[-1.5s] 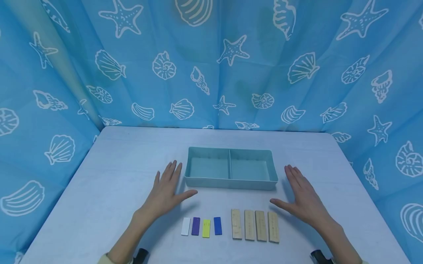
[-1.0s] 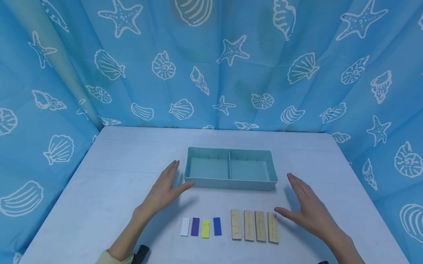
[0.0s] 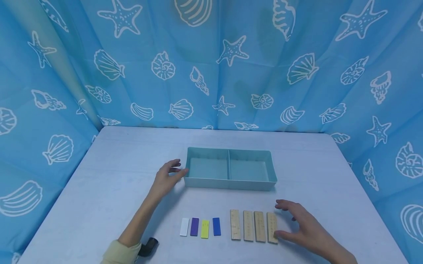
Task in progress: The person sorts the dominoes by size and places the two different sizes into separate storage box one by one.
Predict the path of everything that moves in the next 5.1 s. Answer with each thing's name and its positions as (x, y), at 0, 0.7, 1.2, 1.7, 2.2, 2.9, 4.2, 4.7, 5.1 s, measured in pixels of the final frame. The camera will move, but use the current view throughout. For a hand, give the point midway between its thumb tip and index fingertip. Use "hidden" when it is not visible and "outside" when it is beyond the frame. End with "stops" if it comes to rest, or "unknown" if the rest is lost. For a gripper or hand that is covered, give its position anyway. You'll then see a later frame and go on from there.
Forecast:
large wooden domino: (272, 227) (272, 227) (272, 227) (272, 227) (274, 223) (269, 185) (232, 168) stops
right hand: (272, 214) (269, 223) (267, 227) (267, 228) (269, 223) (268, 189) (232, 168) stops

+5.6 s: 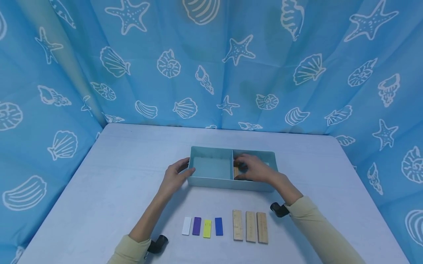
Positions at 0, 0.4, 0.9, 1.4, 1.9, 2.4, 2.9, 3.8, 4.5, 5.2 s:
large wooden domino: (262, 227) (262, 227) (262, 227) (262, 227) (262, 227) (262, 227) (262, 227) (263, 228) (272, 217) (270, 172)
right hand: (235, 170) (244, 165) (272, 170) (281, 199) (275, 218) (266, 226) (264, 227) (262, 228) (272, 218) (272, 175)

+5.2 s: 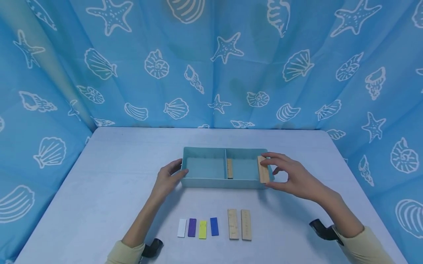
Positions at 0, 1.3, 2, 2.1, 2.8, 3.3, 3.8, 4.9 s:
large wooden domino: (263, 169) (237, 169) stops
right hand: (264, 173) (239, 169) (238, 170) (238, 170) (238, 170) (244, 165) (253, 176) (248, 223)

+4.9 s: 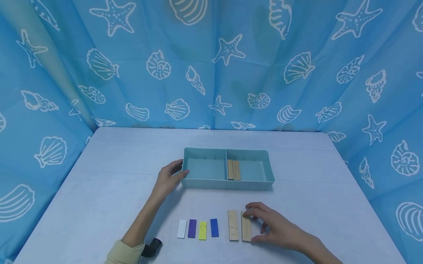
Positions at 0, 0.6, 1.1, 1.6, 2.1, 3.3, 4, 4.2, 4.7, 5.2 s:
large wooden domino: (246, 227) (246, 227) (246, 227) (249, 220) (256, 190) (232, 168) stops
right hand: (248, 225) (244, 228) (245, 227) (250, 220) (256, 193) (233, 170) (232, 172) (232, 172) (232, 172) (232, 169)

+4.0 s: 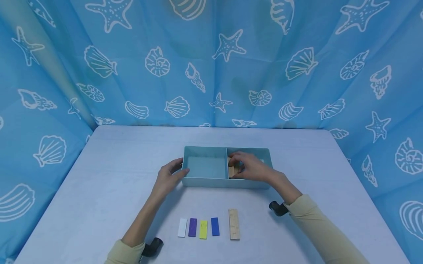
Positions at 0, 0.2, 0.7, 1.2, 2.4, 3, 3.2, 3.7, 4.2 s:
right hand: (233, 171) (233, 171) (232, 171) (233, 167) (250, 205) (237, 224) (236, 226) stops

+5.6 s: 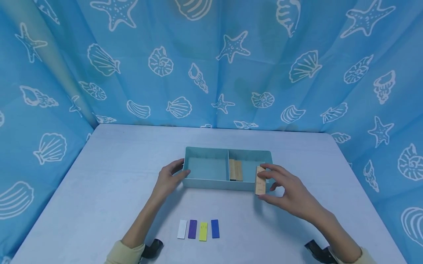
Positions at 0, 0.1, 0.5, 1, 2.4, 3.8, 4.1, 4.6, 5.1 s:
large wooden domino: (260, 180) (259, 174) (251, 164) (243, 169) (239, 169) stops
right hand: (260, 184) (258, 178) (250, 168) (243, 170) (239, 171) (271, 146) (273, 153) (272, 159) (271, 161)

